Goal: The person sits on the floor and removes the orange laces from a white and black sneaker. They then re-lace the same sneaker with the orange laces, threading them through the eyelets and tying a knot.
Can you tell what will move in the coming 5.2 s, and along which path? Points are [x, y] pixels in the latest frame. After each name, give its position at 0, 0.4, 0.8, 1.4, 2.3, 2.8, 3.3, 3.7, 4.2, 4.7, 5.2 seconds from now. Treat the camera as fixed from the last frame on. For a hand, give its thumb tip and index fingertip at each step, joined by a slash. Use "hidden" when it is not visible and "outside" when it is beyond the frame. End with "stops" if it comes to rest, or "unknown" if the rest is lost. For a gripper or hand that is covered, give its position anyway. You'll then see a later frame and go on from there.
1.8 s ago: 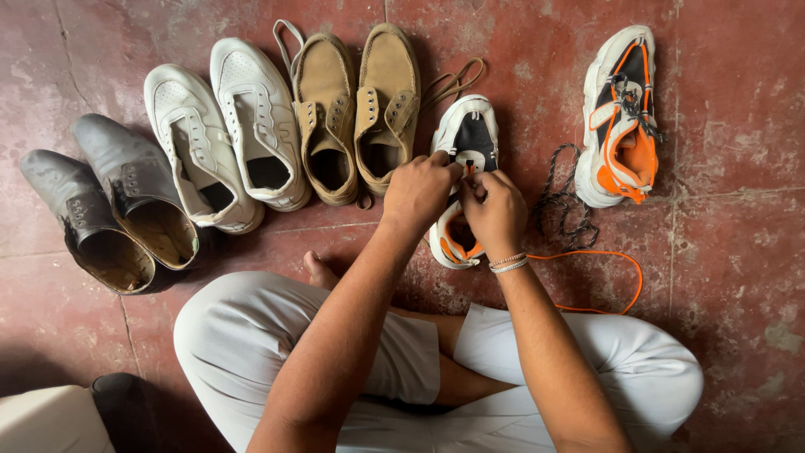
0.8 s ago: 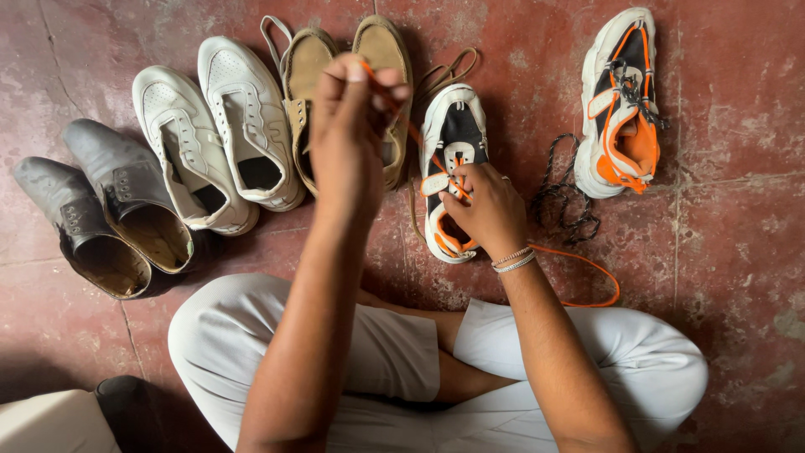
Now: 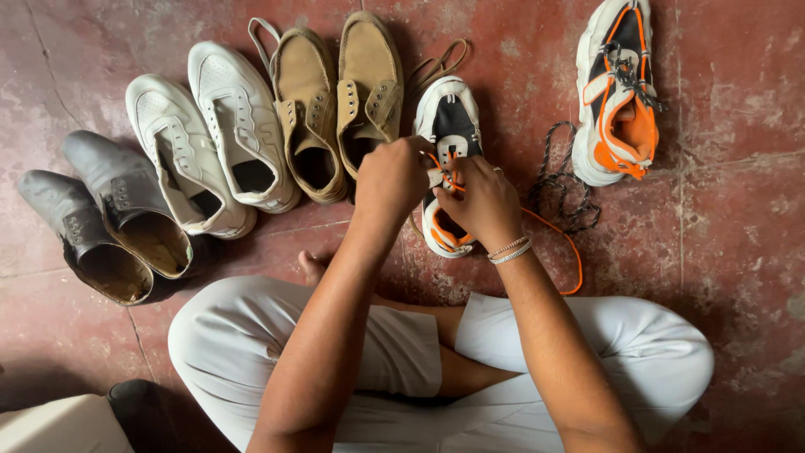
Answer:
white, black and orange sneaker: [448, 164] [450, 169] [457, 159] [451, 167] [447, 167] [447, 169] [446, 171] [446, 170] [447, 173] [454, 169] [446, 210]
orange shoelace: [541, 220] [544, 221] [501, 189] [503, 190] [537, 214] [537, 214] [534, 215] [536, 216] [535, 215] [489, 178] [525, 207]
left hand: [422, 160]/[430, 152] [445, 126]/[449, 122] [411, 126]/[426, 110] [431, 155]/[421, 161] [429, 151]/[418, 160] [433, 148]/[418, 158] [428, 148]/[415, 151] [427, 149]/[420, 143] [426, 142]/[420, 144] [421, 131]/[420, 114] [506, 211]/[518, 183]
right hand: [438, 190]/[449, 169] [441, 180]/[448, 169] [404, 228]/[414, 217] [447, 275]/[457, 238] [452, 153]/[438, 134] [445, 150]/[438, 137] [450, 150]/[440, 138] [444, 148]/[439, 139] [441, 143]/[443, 140] [631, 100]/[628, 104] [608, 225]/[616, 220]

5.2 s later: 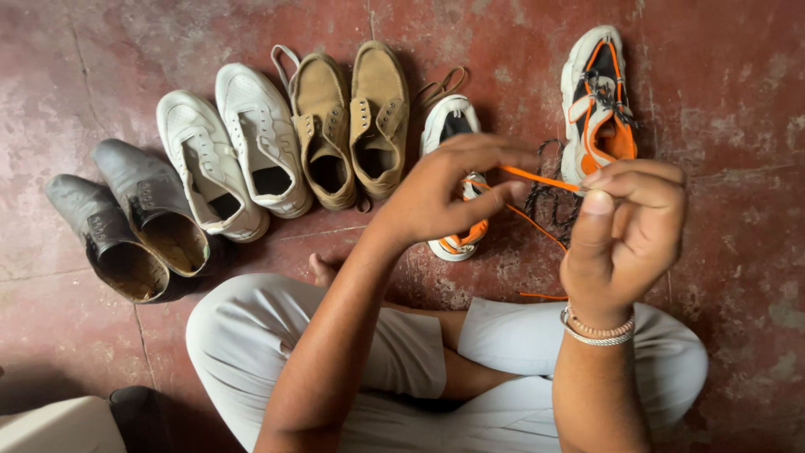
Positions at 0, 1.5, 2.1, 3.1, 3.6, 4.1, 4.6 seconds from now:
white, black and orange sneaker: [455, 182] [466, 162] stops
orange shoelace: [528, 176] [481, 166] stops
left hand: [510, 183]/[522, 157] [449, 100]/[441, 102] [452, 109]/[448, 107] stops
right hand: [603, 187]/[611, 185] [466, 112]/[463, 101] [468, 115]/[473, 101] [470, 114]/[474, 105] stops

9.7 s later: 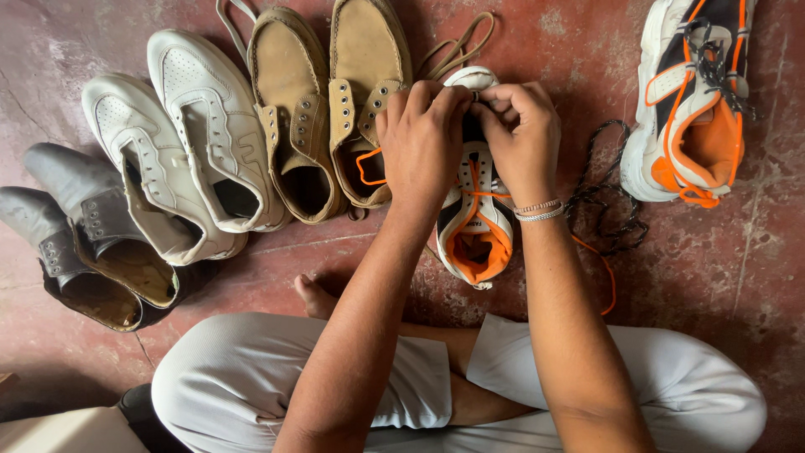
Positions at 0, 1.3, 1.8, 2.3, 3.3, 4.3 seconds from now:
left hand: [458, 109]/[461, 97] [459, 108]/[461, 95] [463, 106]/[463, 92] [462, 108]/[468, 92] [492, 146]/[489, 140] [503, 153]/[498, 145]
right hand: [481, 107]/[487, 96] [483, 105]/[487, 99] [508, 106]/[509, 100] [509, 112]/[510, 83] [513, 126]/[511, 119] [514, 122]/[515, 116]

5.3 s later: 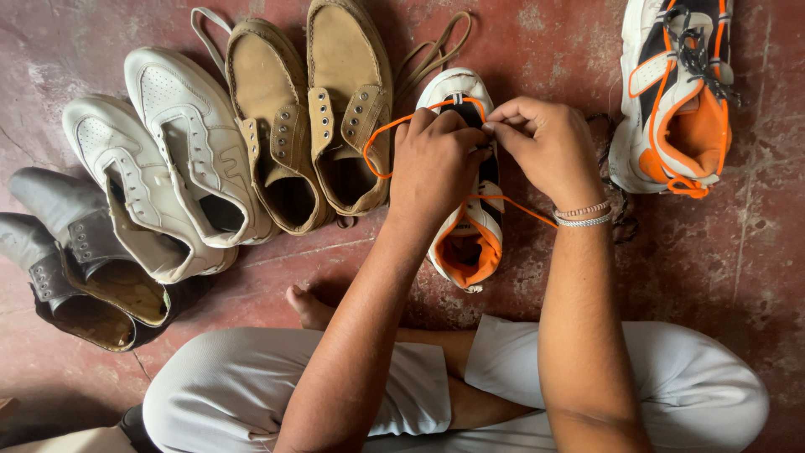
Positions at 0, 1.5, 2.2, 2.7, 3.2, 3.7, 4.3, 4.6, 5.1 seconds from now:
white, black and orange sneaker: [473, 184] [469, 180] [469, 184] [460, 163] [441, 145] stops
orange shoelace: [487, 196] [485, 193] [490, 197] [526, 187] [544, 188] [573, 253] [540, 198] [518, 176] [528, 173]
black speckled shoelace: [619, 201] [619, 201] [619, 201] [619, 201] [619, 201] [619, 201] [635, 188] [634, 265] [584, 183]
left hand: [483, 156]/[482, 137] [468, 143]/[484, 128] [483, 136]/[488, 103] [473, 115]/[454, 103] [537, 282]/[552, 261] [531, 264]/[563, 239] [520, 258]/[528, 242] [486, 353]/[486, 338] [535, 306]/[537, 266]
right hand: [496, 125]/[493, 120] [496, 152]/[507, 142] [517, 189]/[530, 184] [594, 262]/[600, 260] [626, 268]/[617, 273] [652, 284]/[642, 284] [573, 242]/[578, 234] [532, 231]/[543, 236] [550, 225]/[555, 227]

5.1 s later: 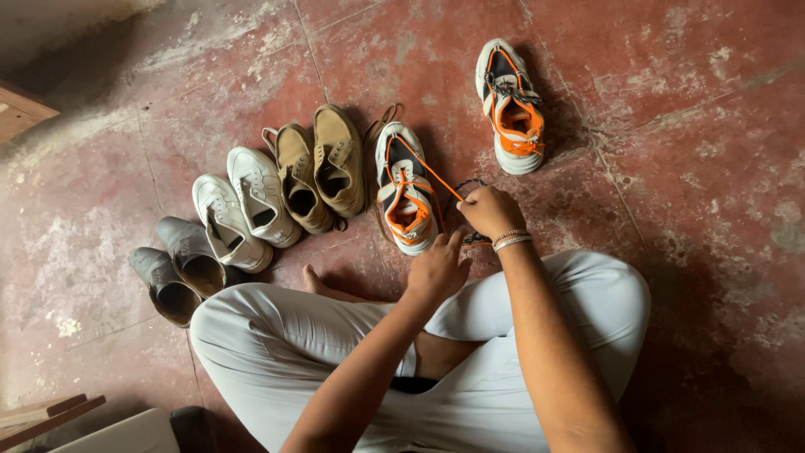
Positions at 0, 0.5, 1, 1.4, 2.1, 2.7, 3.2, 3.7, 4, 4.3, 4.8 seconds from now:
white, black and orange sneaker: [406, 189] [406, 189] [406, 189] [406, 189] [406, 189] [422, 179] [420, 174] [425, 175] [421, 176] [413, 179] [405, 172]
orange shoelace: [434, 175] [440, 174] [440, 174] [442, 180] [388, 211] [421, 164] [438, 189] [445, 212] [444, 219] [469, 197] [442, 137]
left hand: [465, 260]/[460, 233] [470, 219]/[469, 207] [457, 251]/[461, 238] [427, 273]/[425, 265] [366, 259]/[353, 244] [419, 233]/[415, 228] [421, 232]/[413, 211] [429, 228]/[418, 211] [426, 227]/[417, 215] [431, 222]/[417, 219] [427, 217]/[412, 198]
right hand: [458, 204]/[468, 211] [459, 193]/[465, 197] [459, 192]/[466, 196] [461, 194]/[469, 197] [450, 210]/[463, 215] [462, 227]/[472, 237] [495, 268]/[495, 282] [511, 329]/[519, 348] [520, 341]/[525, 358] [610, 155]/[591, 177] [443, 147]/[445, 146]

